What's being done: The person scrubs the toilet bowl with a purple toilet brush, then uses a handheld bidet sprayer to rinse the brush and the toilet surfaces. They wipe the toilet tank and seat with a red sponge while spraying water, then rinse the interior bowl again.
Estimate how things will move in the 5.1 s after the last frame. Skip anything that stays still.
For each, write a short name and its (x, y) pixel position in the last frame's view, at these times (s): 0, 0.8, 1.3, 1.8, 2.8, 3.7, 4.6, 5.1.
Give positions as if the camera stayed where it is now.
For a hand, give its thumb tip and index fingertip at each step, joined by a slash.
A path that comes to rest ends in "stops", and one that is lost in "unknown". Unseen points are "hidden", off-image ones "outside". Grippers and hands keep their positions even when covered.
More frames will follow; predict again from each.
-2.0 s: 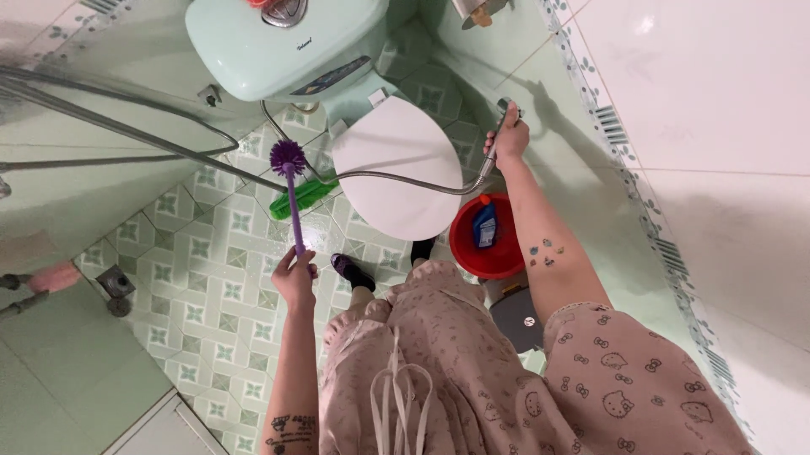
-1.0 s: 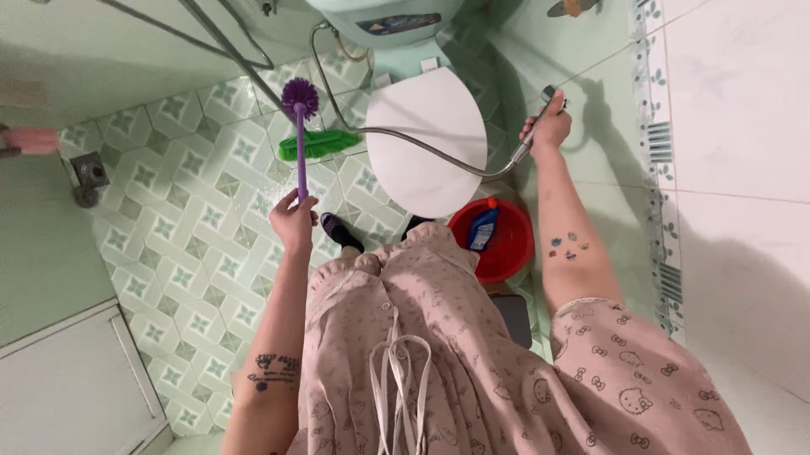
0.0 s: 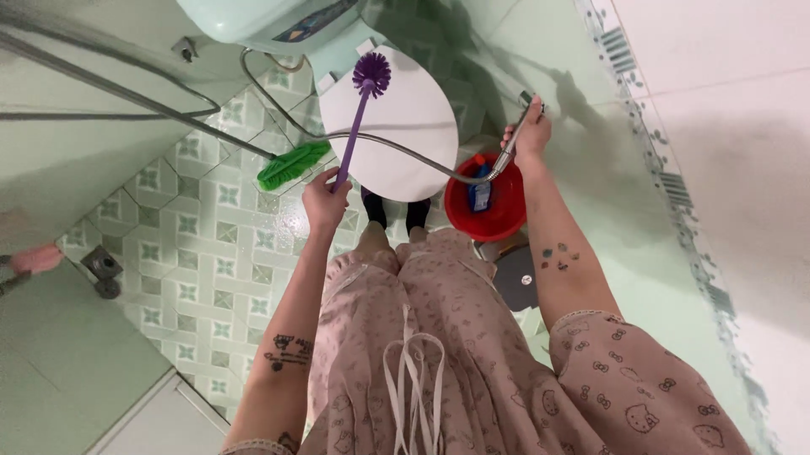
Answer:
purple toilet brush: (359, 111) (369, 98) (383, 101) (376, 102) (379, 61) (400, 27) (408, 10) (404, 11)
chrome handheld bidet sprayer: (518, 129) (517, 173) (515, 192) (507, 169) (480, 103) (493, 118) (486, 143) (437, 36)
left hand: (346, 185)/(336, 169) (348, 167)/(340, 150) (357, 167)/(351, 148) (352, 169)/(344, 151) (359, 127)/(351, 109) (375, 71)/(372, 59) outside outside
right hand: (537, 100)/(515, 120) (529, 135)/(520, 158) (520, 171)/(528, 174) (535, 148)/(510, 155) (501, 76)/(478, 96) (510, 89)/(489, 114) (502, 129)/(485, 137) (434, 17)/(430, 48)

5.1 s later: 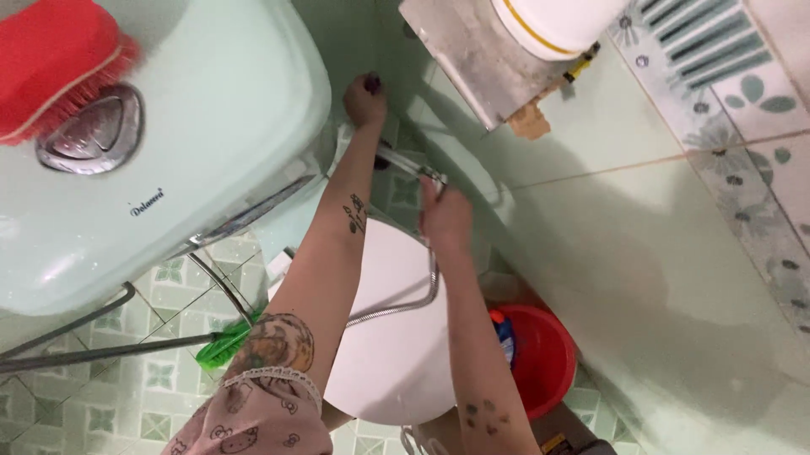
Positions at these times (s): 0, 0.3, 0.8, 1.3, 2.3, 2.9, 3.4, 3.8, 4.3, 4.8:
purple toilet brush: (380, 142) (372, 54) (386, 106) (386, 106) (386, 106) (386, 106) (386, 106) hidden hidden hidden
chrome handheld bidet sprayer: (434, 205) (419, 181) (421, 202) (432, 363) outside outside outside outside outside outside
red scrub brush: (53, 66) (53, 66) (53, 66) (53, 66) (53, 66) (53, 66) (53, 66) (43, 54) (56, 134) (0, 198)
left hand: (378, 80)/(375, 76) (374, 56)/(366, 41) (392, 157)/(400, 155) (422, 434)/(419, 452) outside outside outside outside outside outside
right hand: (428, 180)/(424, 221) (405, 157)/(413, 188) (411, 164)/(417, 194) (447, 304)/(425, 325) outside outside outside outside outside outside

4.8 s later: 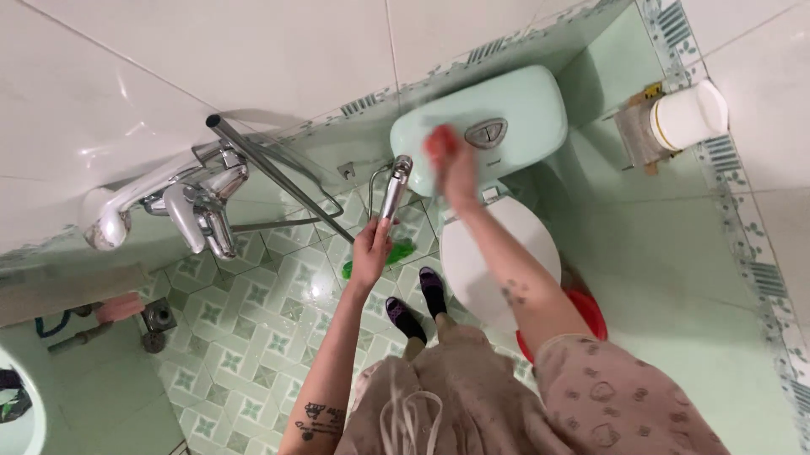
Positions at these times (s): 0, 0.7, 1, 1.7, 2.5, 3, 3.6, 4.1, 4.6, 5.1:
chrome handheld bidet sprayer: (395, 190) (479, 167) (490, 141) (387, 202) (358, 255) (357, 252) (357, 258) (431, 271) (473, 240) (437, 224)
red scrub brush: (440, 145) (494, 110) (531, 95) (396, 157) (414, 188) (416, 132) (434, 197) (447, 202) (500, 181) (494, 183)
left hand: (387, 220)/(398, 228) (471, 189)/(467, 194) (476, 168)/(473, 173) (384, 230)/(387, 229) (357, 268)/(365, 272) (353, 269)/(360, 262) (356, 278)/(357, 265) (420, 282)/(424, 272) (457, 253)/(459, 259) (429, 237)/(432, 242)
right hand: (443, 147)/(440, 135) (494, 105)/(496, 102) (511, 108)/(529, 79) (397, 168)/(397, 158) (410, 205)/(412, 195) (401, 163)/(405, 146) (424, 209)/(425, 190) (467, 186)/(454, 190) (488, 183)/(515, 178) (511, 182)/(507, 184)

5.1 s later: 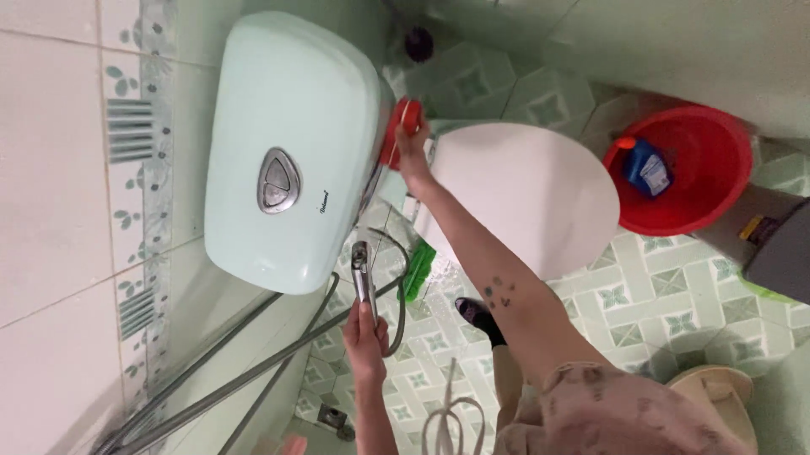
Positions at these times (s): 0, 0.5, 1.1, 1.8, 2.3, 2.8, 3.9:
chrome handheld bidet sprayer: (363, 276) (372, 270) (376, 273) (415, 251) (425, 263) (463, 323) (539, 305)
red scrub brush: (401, 131) (417, 105) (404, 182) (438, 186) (447, 241) (439, 245) (541, 260)
left hand: (364, 303)/(376, 299) (369, 299)/(375, 295) (378, 301)/(380, 287) (412, 278)/(415, 265) (422, 289)/(426, 279) (457, 343)/(460, 335) (536, 326)/(539, 334)
right hand: (400, 129)/(411, 121) (411, 123)/(429, 98) (395, 190)/(407, 165) (448, 184)/(448, 172) (440, 236)/(438, 228) (453, 242)/(431, 236) (553, 257)/(541, 241)

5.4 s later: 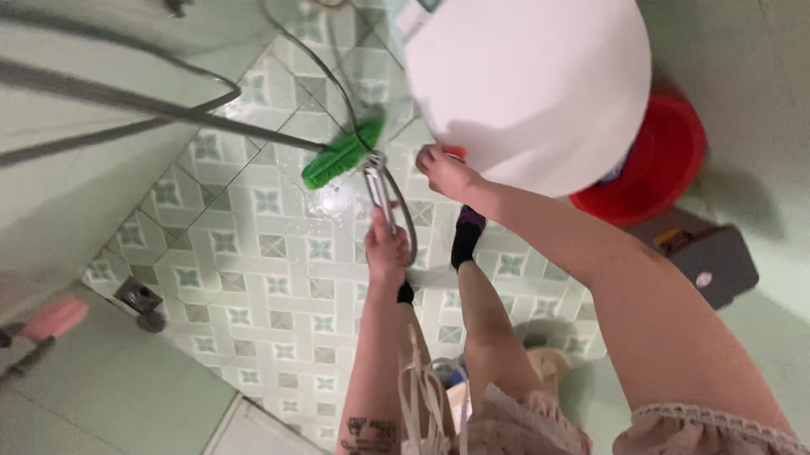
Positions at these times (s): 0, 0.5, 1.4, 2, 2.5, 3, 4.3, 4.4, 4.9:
chrome handheld bidet sprayer: (380, 193) (400, 253) (481, 168) (443, 118) outside outside outside outside outside
red scrub brush: (448, 154) (470, 198) (525, 145) (552, 17) outside outside outside outside outside
left hand: (376, 206)/(401, 213) (386, 264)/(420, 262) (471, 197)/(489, 205) (433, 146)/(434, 174) outside/(451, 16) outside outside outside (433, 19)/(439, 41)
right hand: (437, 169)/(426, 156) (462, 202)/(455, 190) (517, 155)/(510, 138) (509, 63)/(535, 10) outside outside outside outside outside

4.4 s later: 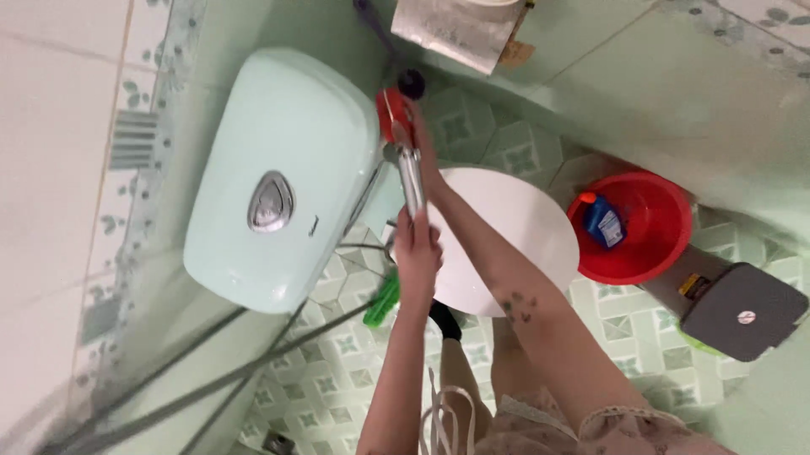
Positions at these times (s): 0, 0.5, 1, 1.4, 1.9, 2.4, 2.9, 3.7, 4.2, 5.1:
chrome handheld bidet sprayer: (410, 181) (376, 301) (314, 350) (231, 372) (309, 342) (380, 269) (374, 284) (360, 302) (361, 299) (272, 430)
red scrub brush: (394, 116) (371, 205) (343, 244) (362, 274) (407, 240) (458, 240) (419, 242) (393, 220) (377, 207) (377, 207)
left hand: (417, 211)/(421, 204) (376, 324)/(383, 330) (315, 367)/(318, 383) (233, 394)/(255, 402) (309, 362)/(320, 371) (373, 285)/(382, 305) (376, 307)/(377, 301) (359, 314)/(366, 333) (359, 319)/(368, 320) (260, 314)/(279, 305)
right hand: (396, 118)/(405, 93) (354, 213)/(374, 204) (345, 242)/(378, 214) (356, 278)/(397, 247) (408, 238)/(432, 232) (463, 239)/(482, 231) (417, 241)/(448, 224) (381, 202)/(412, 185) (336, 310)/(356, 300) outside/(301, 453)

